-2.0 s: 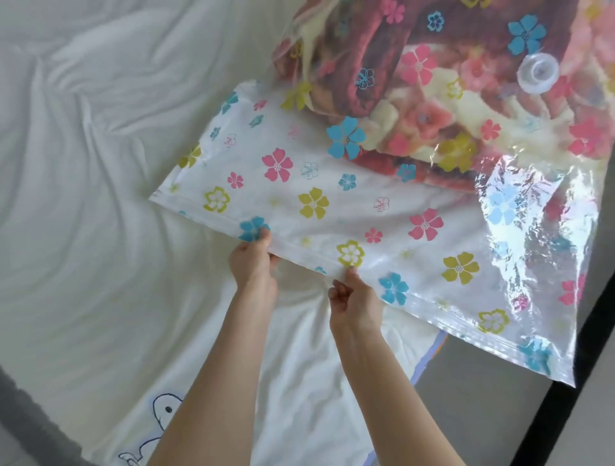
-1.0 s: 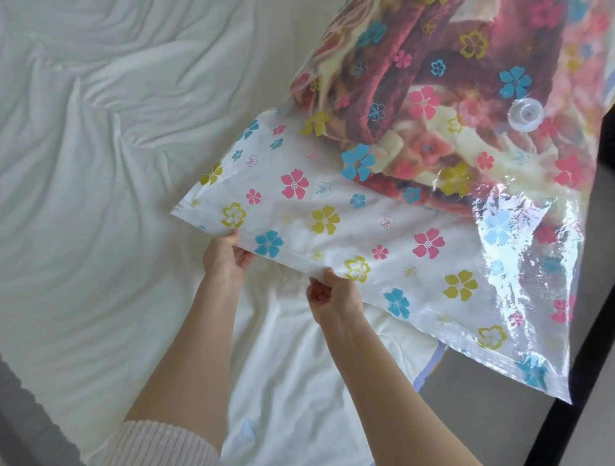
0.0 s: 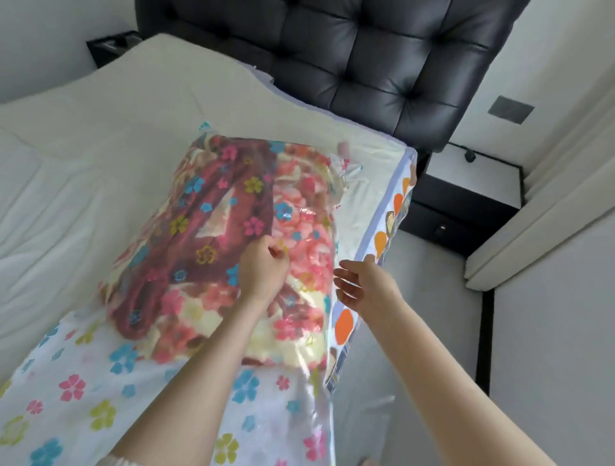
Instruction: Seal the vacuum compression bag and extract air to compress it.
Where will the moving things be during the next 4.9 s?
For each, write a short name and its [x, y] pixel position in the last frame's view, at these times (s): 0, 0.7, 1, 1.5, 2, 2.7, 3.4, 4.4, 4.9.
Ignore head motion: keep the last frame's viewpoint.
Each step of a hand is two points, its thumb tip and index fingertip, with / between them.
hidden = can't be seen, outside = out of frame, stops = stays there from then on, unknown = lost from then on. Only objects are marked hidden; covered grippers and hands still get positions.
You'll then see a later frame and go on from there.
pink hand air pump: [344, 154] [344, 154] [344, 154] [344, 155] [340, 121] [296, 256] [239, 292] [252, 290] [248, 286]
left hand: [281, 251]/[281, 253] [360, 158]/[358, 157] [353, 158]/[346, 161] [334, 164]/[328, 165] [311, 141]/[309, 140] [225, 305]/[230, 301] [246, 314]/[244, 310] [254, 278]/[268, 286] [241, 277]/[262, 282]
right hand: [341, 265]/[337, 267] [398, 172]/[397, 170] [374, 157]/[374, 156] [340, 166]/[348, 165] [350, 138]/[346, 127] [335, 257]/[322, 249] [285, 289]/[275, 294] [242, 297]/[248, 282] [243, 273]/[253, 277]

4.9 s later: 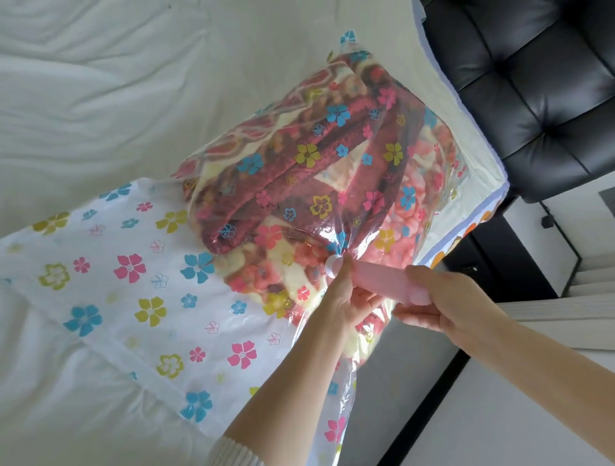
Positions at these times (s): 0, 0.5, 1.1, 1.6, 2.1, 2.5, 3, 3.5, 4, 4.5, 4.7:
pink hand air pump: [382, 281] [384, 276] [386, 270] [375, 264] [399, 248] [397, 249] [392, 244] [398, 247] stops
left hand: [357, 254]/[374, 270] [373, 249]/[370, 267] [366, 250]/[367, 258] [360, 248]/[366, 253] [354, 242]/[369, 259] [353, 245]/[367, 259] [354, 247]/[365, 259] [358, 247]/[369, 259] stops
right hand: [399, 272]/[400, 279] [403, 294]/[403, 265] [445, 285]/[428, 275] [406, 261]/[411, 243] [532, 184]/[518, 186] [479, 219]/[478, 209] [442, 221]/[455, 200] [469, 209]/[470, 201] [461, 201]/[458, 191] [458, 224]/[465, 191] [448, 224]/[461, 195]

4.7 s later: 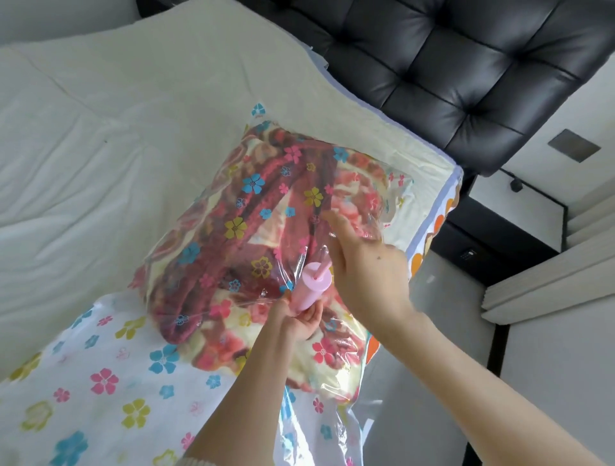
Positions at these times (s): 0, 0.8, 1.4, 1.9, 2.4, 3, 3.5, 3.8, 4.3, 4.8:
pink hand air pump: [313, 282] [315, 287] [312, 287] [304, 299] [311, 287] [302, 303] [312, 289] [311, 292] [308, 296] [312, 292]
left hand: [302, 288]/[314, 296] [299, 288]/[314, 298] [297, 291]/[311, 300] [300, 291]/[311, 300] [299, 292]/[309, 301] [298, 294]/[306, 301] [299, 296]/[310, 302] [301, 298]/[308, 303] stops
right hand: [336, 256]/[334, 229] [360, 234]/[356, 221] [358, 219]/[354, 208] [323, 267]/[324, 252] [340, 243]/[335, 239] [328, 276]/[326, 266] [359, 230]/[349, 228] [341, 252]/[334, 256] [328, 285]/[326, 266] [343, 261]/[338, 261]

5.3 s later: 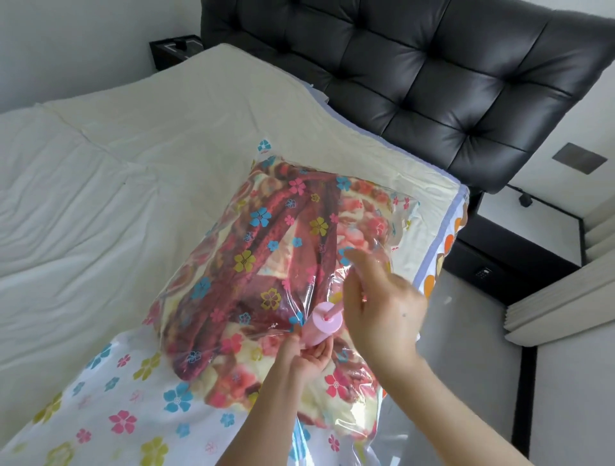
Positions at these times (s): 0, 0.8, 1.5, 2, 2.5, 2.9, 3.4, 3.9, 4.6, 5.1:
pink hand air pump: [324, 322] [314, 331] [312, 334] [322, 321] [315, 328] [314, 330] [318, 319] [308, 333] [308, 331] [319, 322]
right hand: [351, 293]/[340, 278] [337, 304]/[343, 293] [331, 314]/[333, 308] [358, 270]/[348, 263] [337, 306]/[339, 294] [329, 300]/[332, 301] [349, 273]/[336, 268] [331, 304]/[331, 298] [333, 307]/[329, 301] [354, 271]/[341, 267]

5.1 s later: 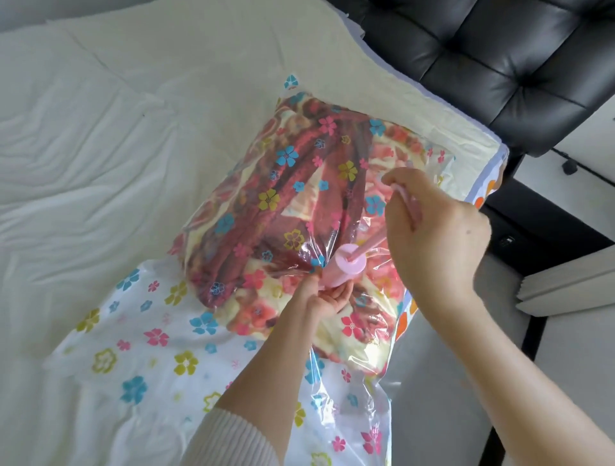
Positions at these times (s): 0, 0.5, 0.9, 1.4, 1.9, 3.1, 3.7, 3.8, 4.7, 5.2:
pink hand air pump: [346, 263] [331, 277] [336, 270] [344, 266] [336, 275] [349, 263] [347, 259] [350, 263] [340, 265] [348, 263]
right hand: [397, 207]/[382, 203] [363, 246]/[356, 252] [360, 234]/[356, 239] [404, 211]/[390, 202] [361, 239]/[360, 238] [413, 198]/[401, 186] [378, 224]/[377, 211] [406, 213]/[395, 199] [371, 237]/[371, 231] [396, 216]/[381, 202]

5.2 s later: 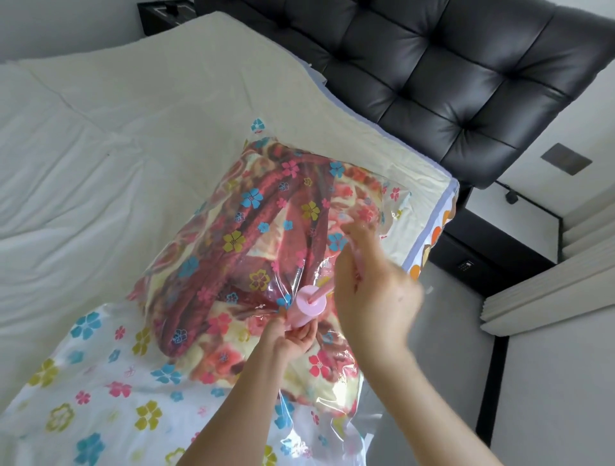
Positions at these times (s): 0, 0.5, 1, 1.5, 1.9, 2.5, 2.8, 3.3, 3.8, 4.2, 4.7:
pink hand air pump: [308, 305] [297, 310] [309, 303] [300, 314] [303, 304] [304, 312] [313, 305] [298, 313] [310, 306] [308, 307] [307, 300]
right hand: [346, 264]/[332, 251] [323, 282]/[323, 279] [353, 254]/[340, 249] [322, 287]/[313, 278] [323, 265]/[316, 253] [336, 285]/[333, 272] [345, 278]/[337, 270] [323, 287]/[316, 283] [358, 260]/[344, 247] [336, 278]/[325, 269] [333, 255]/[327, 256]

